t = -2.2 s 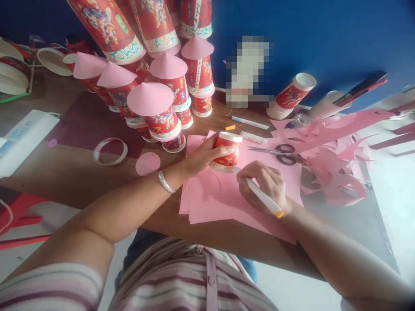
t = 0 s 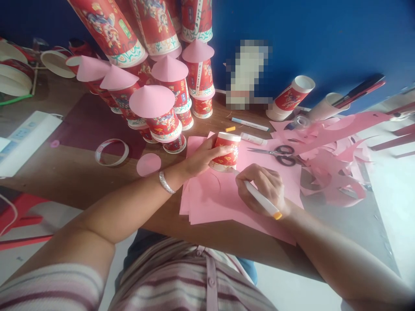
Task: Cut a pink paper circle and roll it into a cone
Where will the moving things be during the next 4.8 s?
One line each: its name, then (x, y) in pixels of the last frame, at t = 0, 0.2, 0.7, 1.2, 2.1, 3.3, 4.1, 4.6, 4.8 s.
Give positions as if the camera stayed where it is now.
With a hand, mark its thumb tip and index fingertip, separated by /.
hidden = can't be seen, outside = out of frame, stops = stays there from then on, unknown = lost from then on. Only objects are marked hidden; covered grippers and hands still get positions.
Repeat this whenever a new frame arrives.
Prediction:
white marker with orange end: (261, 198) (261, 198) (260, 199) (266, 205) (262, 207) (261, 199) (264, 203) (260, 200) (259, 200)
right hand: (243, 176)/(241, 186) (243, 176)/(240, 186) (241, 177)/(239, 186) (242, 182)/(240, 190) (237, 186)/(236, 192) (241, 176)/(238, 183) stops

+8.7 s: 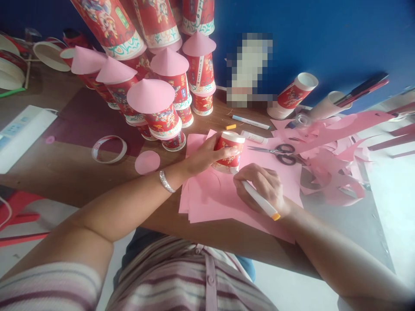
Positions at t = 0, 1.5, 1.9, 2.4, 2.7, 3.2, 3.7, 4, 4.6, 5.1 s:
right hand: (240, 174)/(237, 183) (243, 172)/(240, 181) (244, 172)/(240, 183) (241, 174)/(239, 184) (245, 173)/(240, 182) (245, 172)/(242, 182) (244, 175)/(241, 184) (243, 176)/(240, 186) (241, 177)/(238, 186) (237, 185)/(236, 193)

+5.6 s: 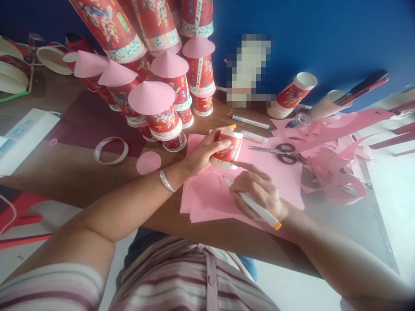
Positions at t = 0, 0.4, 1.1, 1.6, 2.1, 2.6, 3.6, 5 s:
white marker with orange end: (257, 208) (266, 204) (262, 199) (262, 198) (263, 200) (261, 199) (264, 201) (258, 199)
left hand: (232, 142)/(233, 131) (237, 144)/(236, 133) (236, 147)/(234, 133) (236, 148)/(233, 136) (236, 148)/(235, 135) (236, 149)/(235, 135) stops
right hand: (233, 189)/(231, 195) (240, 181)/(238, 187) (243, 175)/(240, 183) (241, 178)/(239, 186) (242, 176)/(240, 184) (241, 176)/(238, 184) (243, 177)/(240, 185) (238, 175)/(236, 182)

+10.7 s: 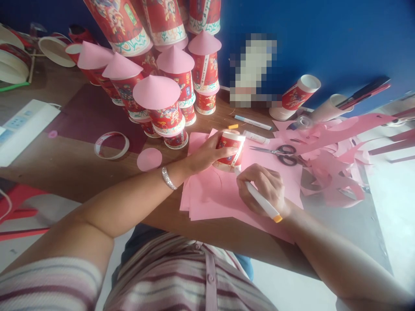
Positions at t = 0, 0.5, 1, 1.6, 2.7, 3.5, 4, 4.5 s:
white marker with orange end: (262, 200) (266, 204) (259, 209) (265, 202) (264, 199) (261, 202) (262, 199) (263, 203)
right hand: (243, 177)/(241, 185) (243, 181)/(240, 189) (237, 188)/(234, 196) (243, 178)/(242, 185) stops

